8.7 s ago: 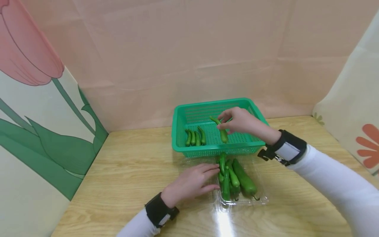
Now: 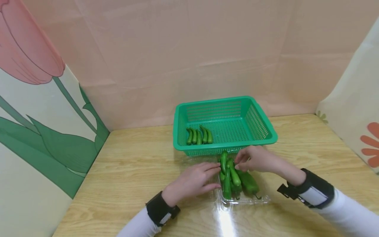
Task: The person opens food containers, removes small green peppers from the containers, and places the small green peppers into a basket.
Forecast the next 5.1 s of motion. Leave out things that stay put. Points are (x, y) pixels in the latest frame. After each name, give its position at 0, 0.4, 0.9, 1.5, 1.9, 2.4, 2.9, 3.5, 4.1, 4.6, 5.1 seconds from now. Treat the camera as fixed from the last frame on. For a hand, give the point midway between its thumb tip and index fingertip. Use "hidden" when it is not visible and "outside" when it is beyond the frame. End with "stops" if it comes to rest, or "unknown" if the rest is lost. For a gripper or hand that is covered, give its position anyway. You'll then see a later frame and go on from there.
small green pepper: (234, 174) (234, 174) (233, 174) (234, 175) (236, 175) (244, 168) (249, 165) (251, 159) (243, 147) (235, 136) hidden
right hand: (245, 167) (242, 172) (241, 173) (241, 175) (243, 174) (250, 169) (256, 165) (258, 159) (252, 147) (243, 135) unknown

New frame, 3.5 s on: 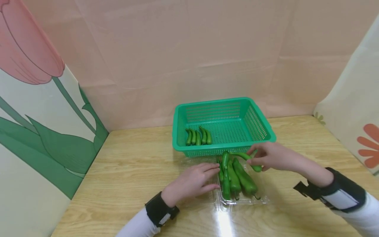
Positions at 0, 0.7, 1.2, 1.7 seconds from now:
small green pepper: (250, 160) (242, 147) (234, 136) hidden
right hand: (256, 160) (251, 147) (242, 135) unknown

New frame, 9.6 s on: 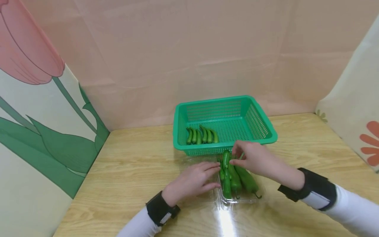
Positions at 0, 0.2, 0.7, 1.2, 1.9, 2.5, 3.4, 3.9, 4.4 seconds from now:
right hand: (243, 159) (242, 169) (240, 180) (238, 183) (237, 184) (235, 185) (234, 181) (234, 179) (234, 175)

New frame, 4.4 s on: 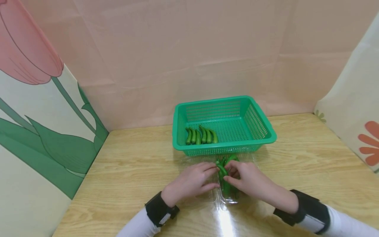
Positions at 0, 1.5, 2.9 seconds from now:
small green pepper: (226, 176) (233, 156) hidden
right hand: (234, 175) (242, 150) unknown

